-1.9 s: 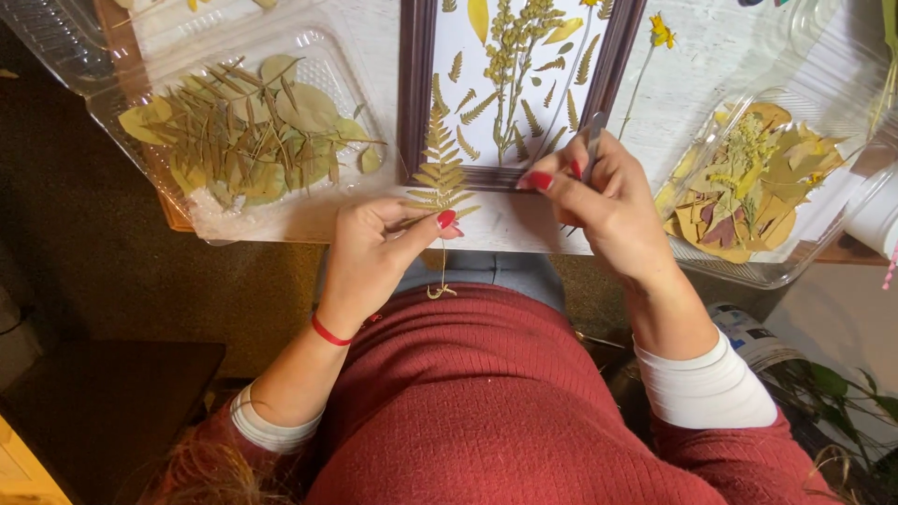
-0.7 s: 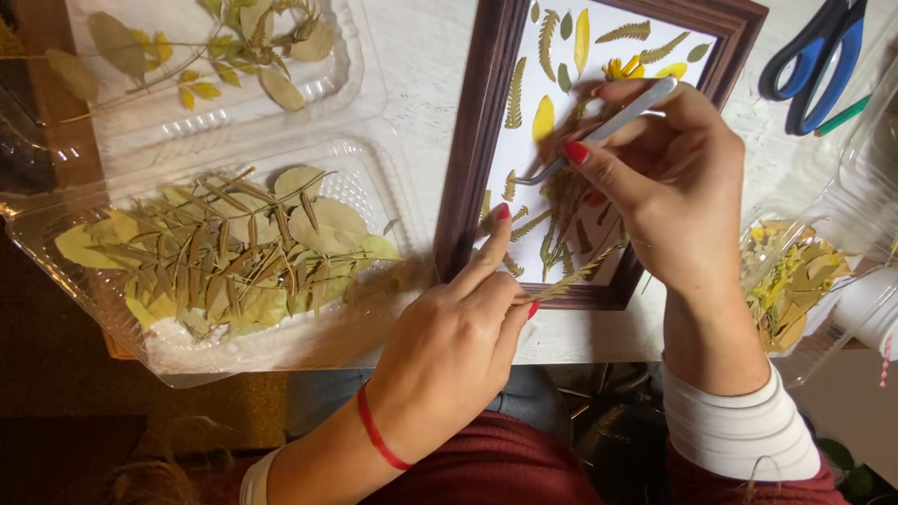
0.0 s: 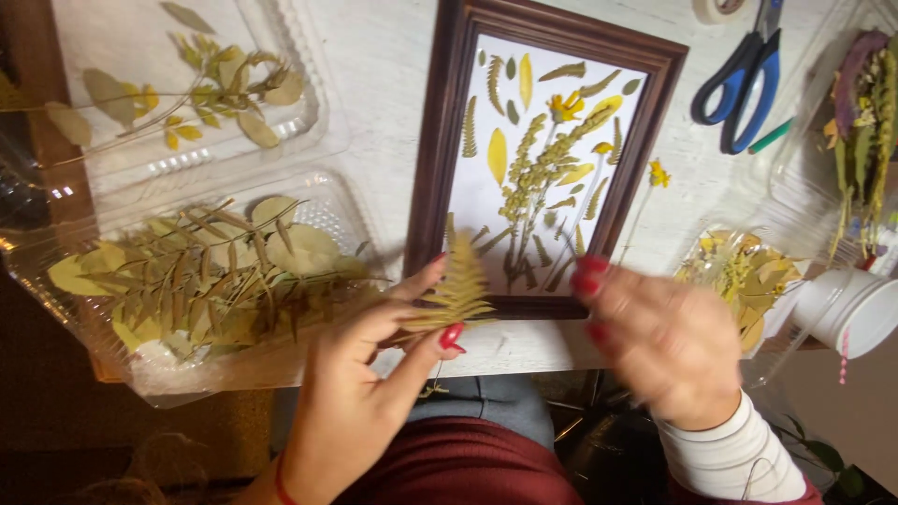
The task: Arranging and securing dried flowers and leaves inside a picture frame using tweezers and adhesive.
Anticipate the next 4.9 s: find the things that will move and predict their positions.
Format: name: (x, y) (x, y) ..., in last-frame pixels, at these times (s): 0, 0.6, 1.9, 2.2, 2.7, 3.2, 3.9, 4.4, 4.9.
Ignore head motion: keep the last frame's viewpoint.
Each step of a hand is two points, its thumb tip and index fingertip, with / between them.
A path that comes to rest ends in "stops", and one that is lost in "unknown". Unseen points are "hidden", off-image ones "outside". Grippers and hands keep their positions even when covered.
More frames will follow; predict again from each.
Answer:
metal tweezers: (579, 260) (606, 361) (443, 15) (607, 238) (675, 286) (672, 277) (648, 277) (636, 281) (628, 279)
large dried fern frond: (456, 295) (450, 275) (385, 282) (433, 287) (521, 300) (543, 313) (548, 309) (540, 308) (540, 312)
short fern leaflet: (527, 249) (578, 304) hidden hidden hidden hidden hidden hidden hidden
left hand: (448, 339)/(448, 306) (449, 336)/(461, 318) (389, 359)/(404, 336) (431, 357)/(444, 339) (496, 360)/(501, 349) (513, 368)/(515, 360) (521, 369)/(521, 347) (518, 355)/(520, 343) (512, 358)/(517, 345)
right hand: (589, 309)/(608, 313) (629, 361)/(621, 424) outside (584, 254)/(602, 209) (654, 302)/(645, 294) (582, 329)/(652, 320) (559, 327)/(633, 319) (555, 330)/(625, 323) (550, 331)/(623, 328)

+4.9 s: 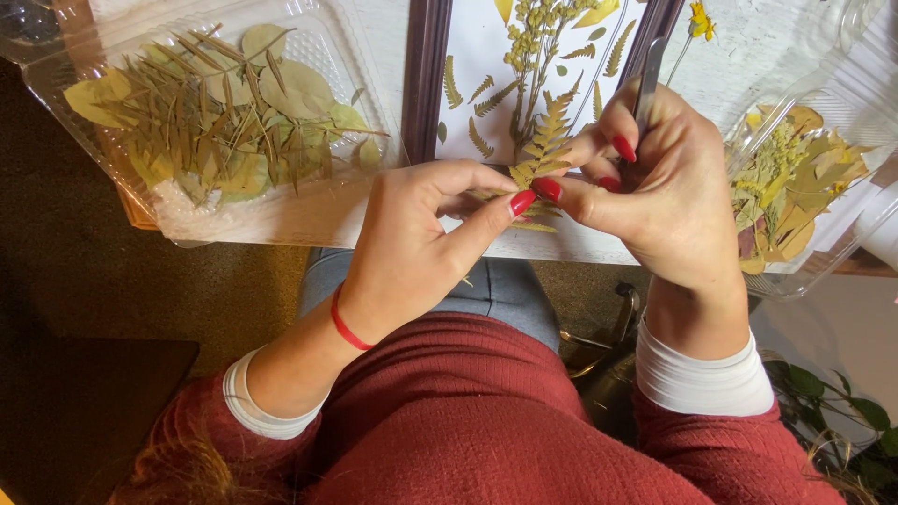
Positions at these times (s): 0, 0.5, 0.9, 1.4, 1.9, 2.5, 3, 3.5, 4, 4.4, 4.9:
metal tweezers: (641, 109) (641, 113) (640, 112) (639, 110) (642, 97) (682, 59) outside (544, 48) (545, 23) (555, 9) outside
large dried fern frond: (544, 154) (546, 163) (546, 163) (547, 167) (542, 162) (496, 146) (444, 210) (451, 219) (457, 228) stops
tiny narrow fern leaflet: hidden hidden hidden hidden hidden (546, 123) (480, 34) (468, 49) (464, 30) (470, 55) (459, 53)
left hand: (513, 202)/(519, 191) (512, 209)/(520, 197) (511, 214)/(519, 204) (507, 215)/(515, 205) (502, 208)/(513, 198) (480, 192)/(485, 182) (436, 240)/(445, 232) (442, 242)/(445, 241) (441, 248)/(445, 244) (437, 245)/(439, 239) (435, 246)/(439, 238)
right hand: (557, 184)/(634, 167) (559, 188)/(640, 167) (561, 191)/(637, 156) (563, 198)/(640, 162) (561, 190)/(639, 148) (594, 126)/(681, 109) (508, 43)/(560, 39) (497, 68)/(531, 80) (506, 49)/(532, 51) (501, 56)/(537, 39) (491, 49)/(524, 34)

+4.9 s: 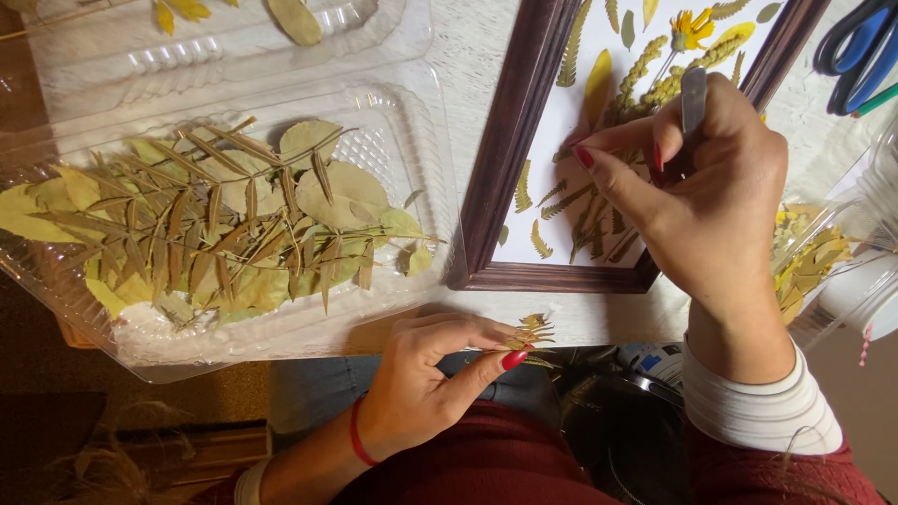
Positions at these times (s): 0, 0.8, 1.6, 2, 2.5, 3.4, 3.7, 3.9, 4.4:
metal tweezers: (692, 119) (724, 119) (615, 254) (594, 249) (612, 254) (840, 193) (806, 200) (807, 190) (827, 197)
large dried fern frond: (530, 335) (525, 324) (532, 334) (532, 333) (534, 330) (549, 321) (546, 319) stops
yellow flower with long thin stem: (762, 155) (762, 155) (762, 155) (762, 155) (762, 155) (762, 155) (762, 155) (764, 168) (775, 169)
tiny narrow fern leaflet: (564, 153) (583, 143) (598, 125) (599, 128) (604, 126) (666, 128) stops
left hand: (509, 357)/(512, 347) (511, 352)/(516, 340) (518, 353)/(516, 341) (523, 351)/(520, 340) (527, 348)/(524, 336) (546, 341)/(548, 328) (543, 339)/(547, 328) stops
right hand: (599, 150)/(664, 156) (617, 134)/(701, 153) (564, 235)/(633, 228) (567, 224)/(609, 218) (567, 239)/(629, 224) (789, 187)/(795, 176) (771, 207)/(771, 196) (764, 191)/(776, 181) (785, 198)/(788, 192)

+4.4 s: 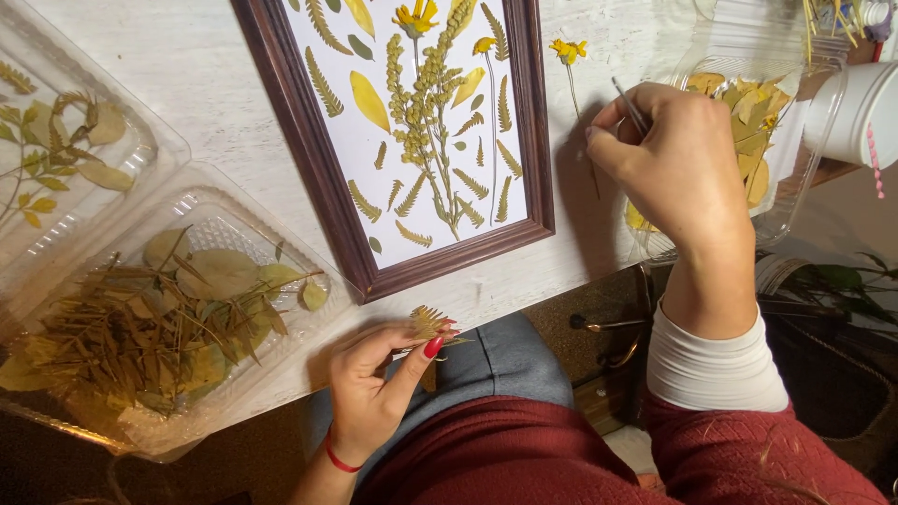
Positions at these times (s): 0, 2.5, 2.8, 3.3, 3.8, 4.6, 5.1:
metal tweezers: (637, 118) (618, 26) (630, 45) (388, 79) (388, 71) (381, 79) (379, 79)
yellow flower with long thin stem: (578, 115) (554, 83) (541, 127) (342, 168) (338, 163) (329, 166) (326, 163)
right hand: (603, 135)/(606, 127) (602, 52)/(620, 29) (605, 60)/(626, 23) (370, 81)/(400, 58) (367, 78)/(399, 53) (356, 85)/(386, 73) (357, 88)/(386, 74)

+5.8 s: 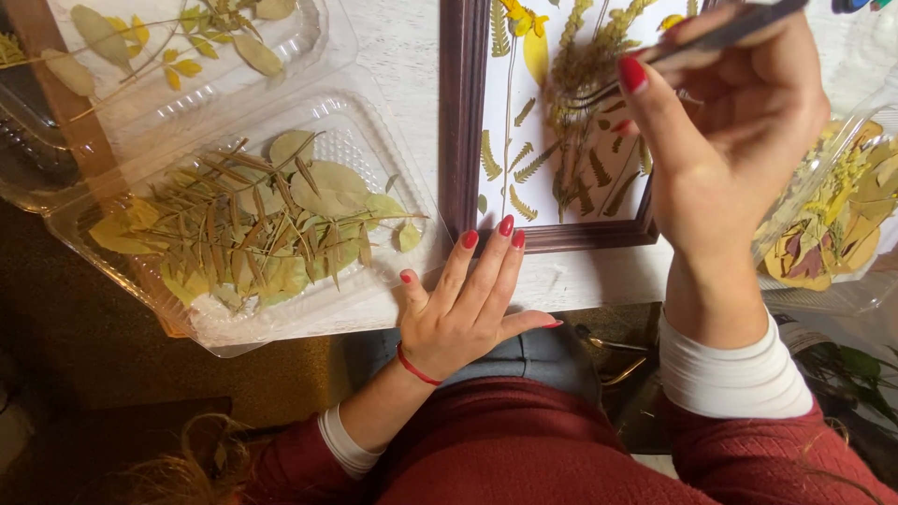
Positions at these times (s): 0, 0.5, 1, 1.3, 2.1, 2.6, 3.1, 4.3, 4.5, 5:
metal tweezers: (681, 56) (683, 59) (664, 53) (626, 39) (584, 40) (582, 43) (584, 71) (556, 59) (565, 57) (579, 69)
curved fern leaflet: (488, 156) (488, 156) (488, 156) (488, 156) (488, 156) (488, 156) (488, 156) (491, 133) (490, 124) (487, 122)
right hand: (645, 80)/(681, 53) (617, 81)/(618, 87) (753, 3)/(711, 24) (642, 63)/(641, 41) (572, 61)/(589, 43) (581, 63)/(598, 34) (626, 82)/(642, 53) (537, 76)/(555, 68) (545, 79)/(565, 60) (551, 88)/(581, 74)

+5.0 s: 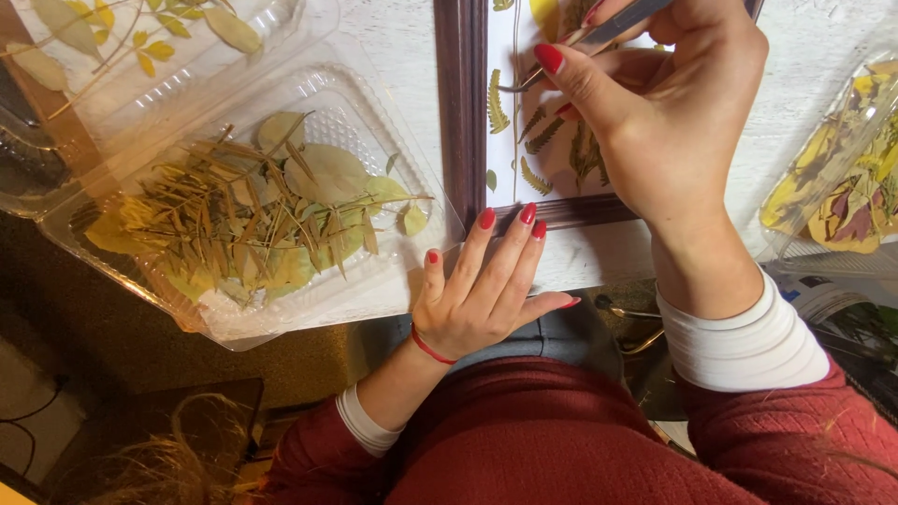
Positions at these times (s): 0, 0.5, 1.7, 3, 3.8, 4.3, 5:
metal tweezers: (596, 34) (601, 39) outside outside outside (675, 210) outside
curved fern leaflet: (495, 101) (500, 101) (491, 78) stops
left hand: (574, 297)/(538, 227) (575, 297)/(538, 225) (559, 306)/(556, 269) (552, 324)/(577, 296) (558, 317)/(555, 264) (547, 305)/(541, 257) (537, 296)/(531, 256)
right hand: (564, 58)/(598, 39) (565, 60)/(602, 40) outside (891, 465)/outside outside (655, 209)/(644, 200) (617, 12)/outside

